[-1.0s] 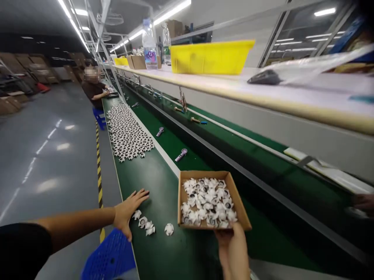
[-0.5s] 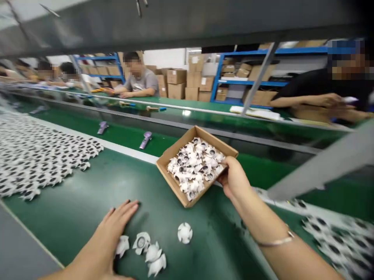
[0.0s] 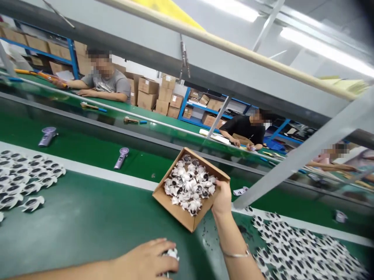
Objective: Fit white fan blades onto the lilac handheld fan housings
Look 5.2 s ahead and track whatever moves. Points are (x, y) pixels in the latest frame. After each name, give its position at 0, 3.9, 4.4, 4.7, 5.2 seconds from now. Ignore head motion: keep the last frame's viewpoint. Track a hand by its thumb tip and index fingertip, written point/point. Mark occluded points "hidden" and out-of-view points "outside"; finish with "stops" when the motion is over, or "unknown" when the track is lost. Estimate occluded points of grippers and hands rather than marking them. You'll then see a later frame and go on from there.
shallow cardboard box: (190, 189) (366, 245) stops
white fan blade: hidden (170, 197) (171, 188) (172, 182) (173, 170)
left hand: outside (167, 200)/(172, 203) unknown
right hand: (217, 179)/(216, 175) (215, 242)/(209, 248) unknown

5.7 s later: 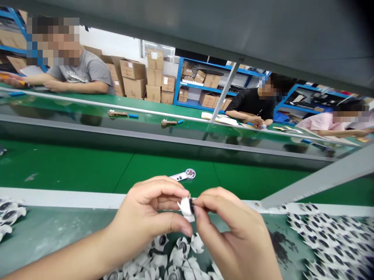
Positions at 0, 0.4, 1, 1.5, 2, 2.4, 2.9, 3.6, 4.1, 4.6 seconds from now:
white fan blade: (187, 208) (181, 199) (159, 162) (179, 194) (178, 200) (179, 197) hidden hidden hidden hidden
lilac handheld fan housing: (183, 176) (183, 176) (172, 178) (181, 220) (190, 213) (187, 211) (209, 171) (190, 171) stops
white fan blade: hidden hidden hidden hidden hidden hidden hidden (177, 202) (185, 207) (184, 219)
left hand: (191, 234)/(187, 200) (187, 209)/(183, 191) (161, 170)/(162, 153) (176, 202)/(188, 181) (178, 212)/(190, 190) (182, 209)/(189, 189) (165, 207)/(149, 207) (185, 211)/(179, 202) (199, 225)/(187, 211) (201, 256)/(179, 224)
right hand: (201, 210)/(197, 211) (202, 209)/(185, 195) (180, 183)/(179, 169) (189, 216)/(195, 185) (194, 218)/(190, 193) (190, 215)/(185, 189) (208, 171)/(209, 163) (239, 230)/(240, 234) (205, 211)/(203, 217) (195, 218)/(192, 226)

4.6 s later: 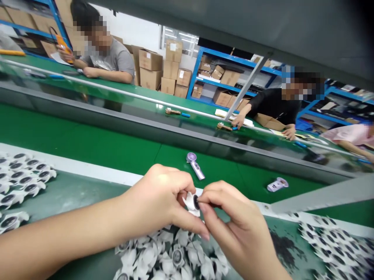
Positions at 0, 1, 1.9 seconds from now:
white fan blade: (192, 203) (190, 185) (194, 167)
lilac handheld fan housing: (278, 184) hidden (212, 176)
left hand: (208, 240)/(187, 207) (205, 207)/(189, 181) (203, 178)/(200, 159)
right hand: (205, 203)/(201, 210) (241, 168)/(250, 160) (205, 185)/(204, 177)

